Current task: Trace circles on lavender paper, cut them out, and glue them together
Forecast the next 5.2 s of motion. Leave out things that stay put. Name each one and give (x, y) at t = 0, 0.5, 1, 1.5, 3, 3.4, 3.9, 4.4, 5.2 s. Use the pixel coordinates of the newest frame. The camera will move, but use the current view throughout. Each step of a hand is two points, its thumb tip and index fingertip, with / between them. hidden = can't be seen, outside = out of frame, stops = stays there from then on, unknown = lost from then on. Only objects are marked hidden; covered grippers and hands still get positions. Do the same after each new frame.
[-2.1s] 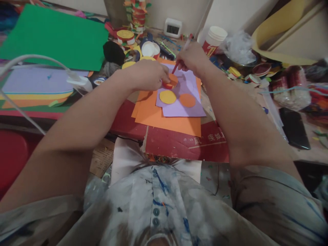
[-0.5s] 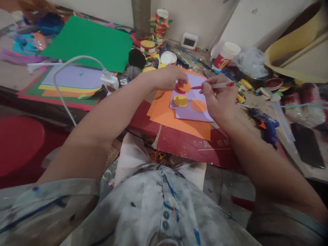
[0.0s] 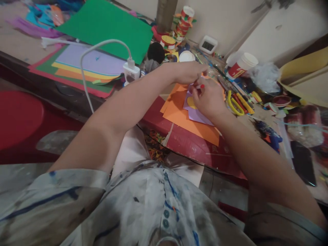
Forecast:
red and white pen: (200, 87) (200, 89) (209, 91) (196, 93) (237, 83) (249, 70) (284, 78) (323, 78) (308, 75)
short red paper cup section with orange top: (197, 89) (196, 89) (196, 90) hidden (198, 90) (199, 90) (214, 63) (209, 67) (209, 79)
right hand: (192, 89)/(190, 87) (192, 90)/(191, 89) (198, 91)/(198, 93) (190, 92)/(189, 89) (236, 74)/(231, 80) (245, 66)/(243, 71) (288, 71)/(279, 78) outside/(314, 79) (313, 64)/(296, 74)

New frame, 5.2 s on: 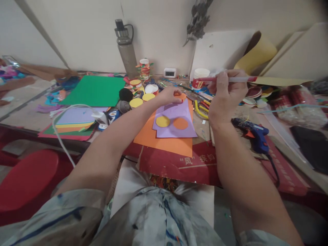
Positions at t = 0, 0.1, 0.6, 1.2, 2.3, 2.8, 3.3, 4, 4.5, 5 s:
red and white pen: (227, 79) (226, 79) (222, 81) (179, 103) (182, 110) (193, 104) (192, 100) (193, 97) (190, 102) (192, 107)
short red paper cup section with orange top: (179, 97) (179, 97) (179, 100) (170, 91) (170, 99) (171, 98) (170, 98) (171, 100) (170, 99) (173, 101)
lavender sheet with yellow and orange circles: (173, 115) (173, 115) (173, 115) (173, 115) (173, 115) (173, 115) (172, 116) (172, 116) (169, 117) (172, 128)
left hand: (180, 102)/(181, 96) (179, 103)/(181, 97) (179, 106)/(182, 100) (174, 94)/(172, 90) (174, 103)/(174, 96) (174, 103)/(174, 94) (173, 102)/(173, 95) (175, 104)/(173, 96) (174, 102)/(172, 97) (176, 106)/(176, 97)
right hand: (223, 72)/(219, 81) (221, 72)/(218, 81) (215, 75)/(209, 82) (175, 109)/(178, 109) (177, 116)/(177, 114) (190, 111)/(191, 111) (189, 111)/(190, 106) (185, 107)/(192, 97) (183, 108)/(186, 108) (185, 117)/(191, 120)

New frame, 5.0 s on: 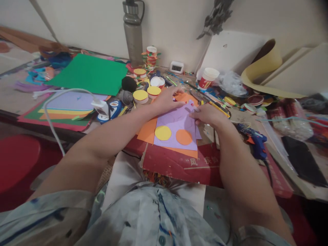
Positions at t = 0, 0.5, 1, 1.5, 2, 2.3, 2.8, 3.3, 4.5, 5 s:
red and white pen: (199, 107) (227, 88) (215, 90) (215, 91) (215, 93) (199, 104) (195, 108) (209, 101) (191, 109) (200, 97)
short red paper cup section with orange top: (180, 98) (183, 106) (183, 107) (183, 109) (183, 109) (183, 109) (188, 108) (199, 99) (185, 108) (182, 108)
left hand: (182, 103)/(183, 94) (181, 113)/(186, 101) (182, 115)/(187, 103) (182, 94)/(180, 95) (172, 85)/(174, 85) (170, 105)/(172, 104) (171, 106)/(171, 104) (173, 110)/(172, 105) (175, 107)/(181, 115) (173, 108)/(181, 114)
right hand: (189, 116)/(196, 120) (226, 79)/(209, 88) (207, 82)/(200, 94) (206, 84)/(200, 94) (208, 87)/(201, 95) (190, 101)/(189, 98) (183, 112)/(188, 101) (193, 103)/(201, 93) (180, 117)/(182, 105) (191, 102)/(194, 90)

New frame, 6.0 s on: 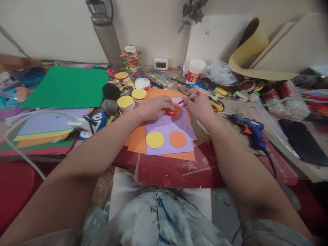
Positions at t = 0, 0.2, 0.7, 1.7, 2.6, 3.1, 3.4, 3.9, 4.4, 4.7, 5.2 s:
red and white pen: (189, 98) (188, 99) (189, 102) (186, 105) (180, 109) (186, 108) (192, 103) (195, 99) (173, 114) (169, 115) (184, 107)
left hand: (164, 109)/(175, 113) (164, 109)/(175, 112) (164, 109)/(174, 112) (162, 109)/(175, 113) (165, 109)/(177, 105) (165, 110)/(175, 114) (166, 110)/(175, 114) (165, 110)/(176, 111) (173, 97)/(177, 102) (173, 95)/(178, 101) (173, 95)/(177, 105)
right hand: (183, 97)/(185, 101) (182, 98)/(184, 102) (184, 102)/(184, 105) (178, 109)/(181, 114) (172, 112)/(173, 116) (174, 111)/(179, 114) (184, 107)/(185, 111) (184, 101)/(186, 106) (165, 114)/(163, 113) (166, 115)/(162, 111) (174, 108)/(175, 112)

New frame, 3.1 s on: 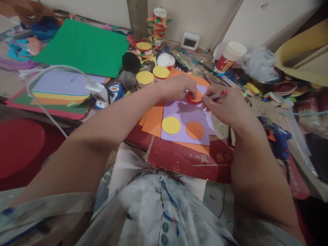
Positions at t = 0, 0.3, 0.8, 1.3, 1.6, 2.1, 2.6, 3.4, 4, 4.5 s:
red and white pen: (213, 97) (222, 92) (229, 87) (194, 101) (189, 102) (211, 95) (236, 77) (199, 63) (179, 80) (185, 79)
left hand: (184, 96)/(194, 102) (185, 96)/(194, 102) (184, 95)/(196, 99) (201, 81)/(200, 89) (201, 79)/(201, 88) (201, 78)/(200, 93) (198, 97)/(189, 102) (205, 122)/(193, 109) (207, 127)/(194, 116) (205, 128)/(192, 112)
right hand: (197, 97)/(201, 102) (209, 95)/(210, 100) (214, 88)/(215, 94) (186, 100)/(183, 98) (185, 101)/(181, 96) (198, 95)/(198, 99) (221, 75)/(227, 76) (191, 65)/(194, 74) (175, 83)/(181, 88) (181, 79)/(186, 87)

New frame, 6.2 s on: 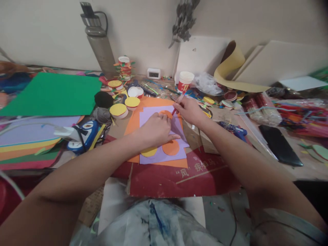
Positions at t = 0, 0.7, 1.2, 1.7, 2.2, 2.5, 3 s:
red and white pen: (179, 100) (195, 99) (199, 98) (194, 101) (189, 104) (190, 104) (175, 116)
short red paper cup section with orange top: (166, 116) (165, 115) (157, 96) (162, 110) (163, 115) (158, 103) (148, 111)
left hand: (179, 137)/(168, 121) (167, 120)/(168, 108) (161, 103)/(160, 93) (163, 115)/(163, 106) (166, 121)/(165, 112) (160, 110)/(160, 102) (148, 119)/(153, 107)
right hand: (174, 105)/(176, 110) (188, 94)/(183, 98) (190, 95)/(186, 100) (186, 99)/(182, 102) (181, 102)/(179, 105) (181, 102)/(179, 105) (167, 116)/(165, 117)

